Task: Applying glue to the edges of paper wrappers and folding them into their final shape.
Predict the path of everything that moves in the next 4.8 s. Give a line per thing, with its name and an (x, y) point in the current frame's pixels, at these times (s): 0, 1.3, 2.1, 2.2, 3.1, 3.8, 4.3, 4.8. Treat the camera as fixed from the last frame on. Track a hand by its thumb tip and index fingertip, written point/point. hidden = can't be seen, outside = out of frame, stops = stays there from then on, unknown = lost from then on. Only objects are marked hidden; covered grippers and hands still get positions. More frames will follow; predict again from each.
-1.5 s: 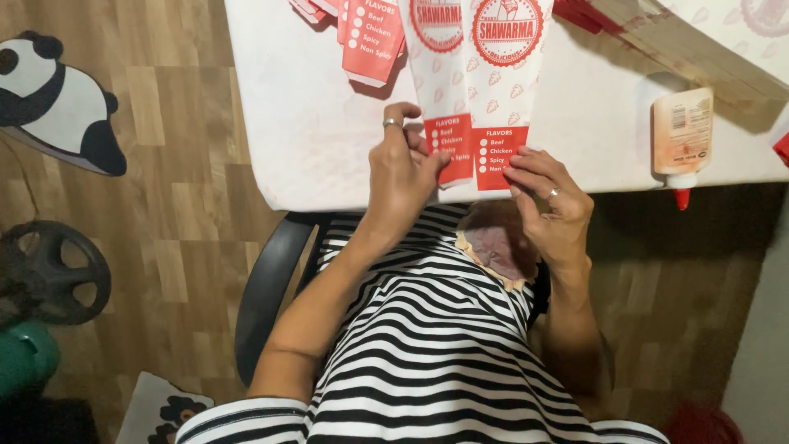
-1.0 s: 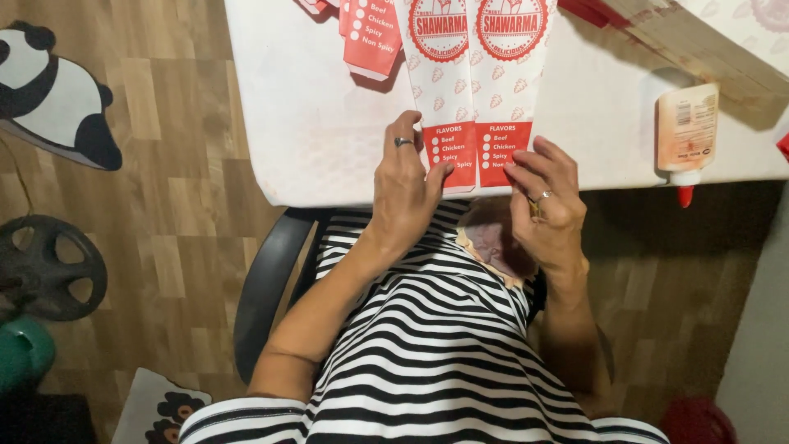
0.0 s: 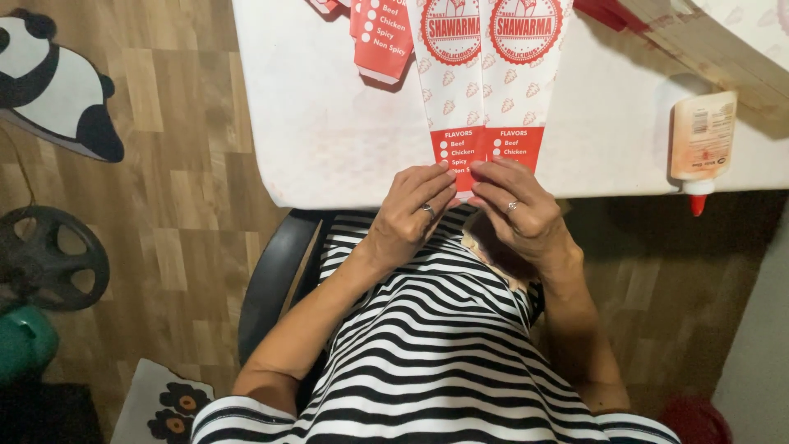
red and white shawarma paper wrapper: (386, 33) (386, 33) outside (346, 1) (395, 87) stops
left hand: (461, 197)/(457, 187) (447, 185)/(453, 186) outside unknown
right hand: (472, 194)/(474, 186) (477, 182)/(475, 179) (482, 186)/(473, 180) (483, 186)/(474, 179) (451, 192)/(441, 186) (413, 193)/(419, 191) (416, 185)/(424, 183) (417, 190)/(422, 191)

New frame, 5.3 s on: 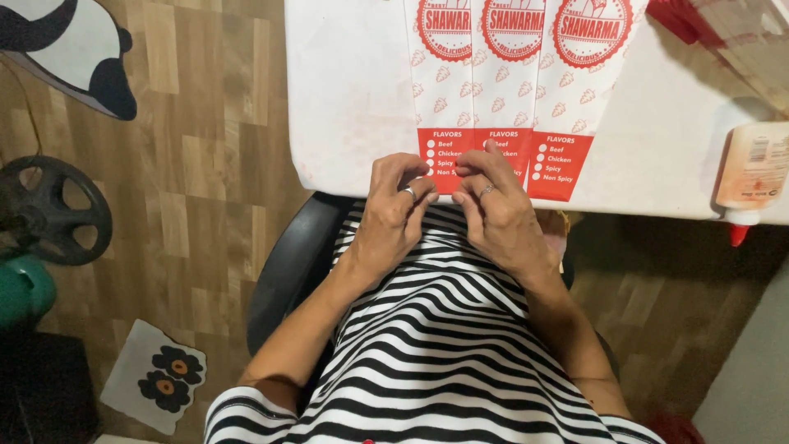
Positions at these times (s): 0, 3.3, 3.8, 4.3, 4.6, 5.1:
red and white shawarma paper wrapper: hidden outside (386, 61) (390, 74) stops
left hand: (435, 190)/(430, 193) outside (379, 103)/(369, 86) (389, 118)/(377, 103) (384, 174)/(379, 162) (386, 191)/(383, 190)
right hand: (451, 189)/(464, 193) (456, 190)/(460, 194) (450, 187)/(444, 184) (394, 200)/(398, 187) (391, 197)/(398, 185) (394, 192)/(403, 189)

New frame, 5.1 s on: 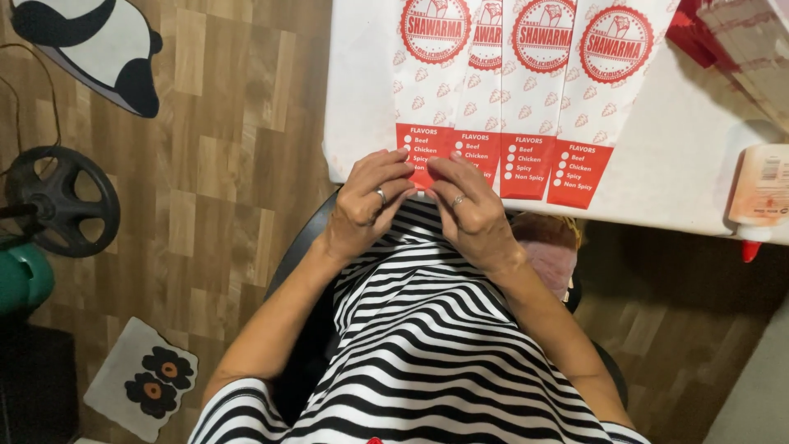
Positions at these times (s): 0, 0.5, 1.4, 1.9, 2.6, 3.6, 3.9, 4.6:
red and white shawarma paper wrapper: hidden hidden hidden (379, 32) (374, 75) stops
left hand: (417, 188)/(414, 186) (413, 178)/(415, 174) (387, 1)/outside (352, 102)/(359, 83) (364, 154)/(361, 127) (362, 176)/(355, 179) (364, 174)/(354, 175) (362, 171)/(351, 166)
right hand: (425, 189)/(432, 187) (432, 182)/(437, 182) (435, 181)/(439, 185) (432, 183)/(434, 180) (394, 190)/(389, 175) (376, 177)/(383, 179) (374, 177)/(381, 179) (389, 175)/(386, 176)

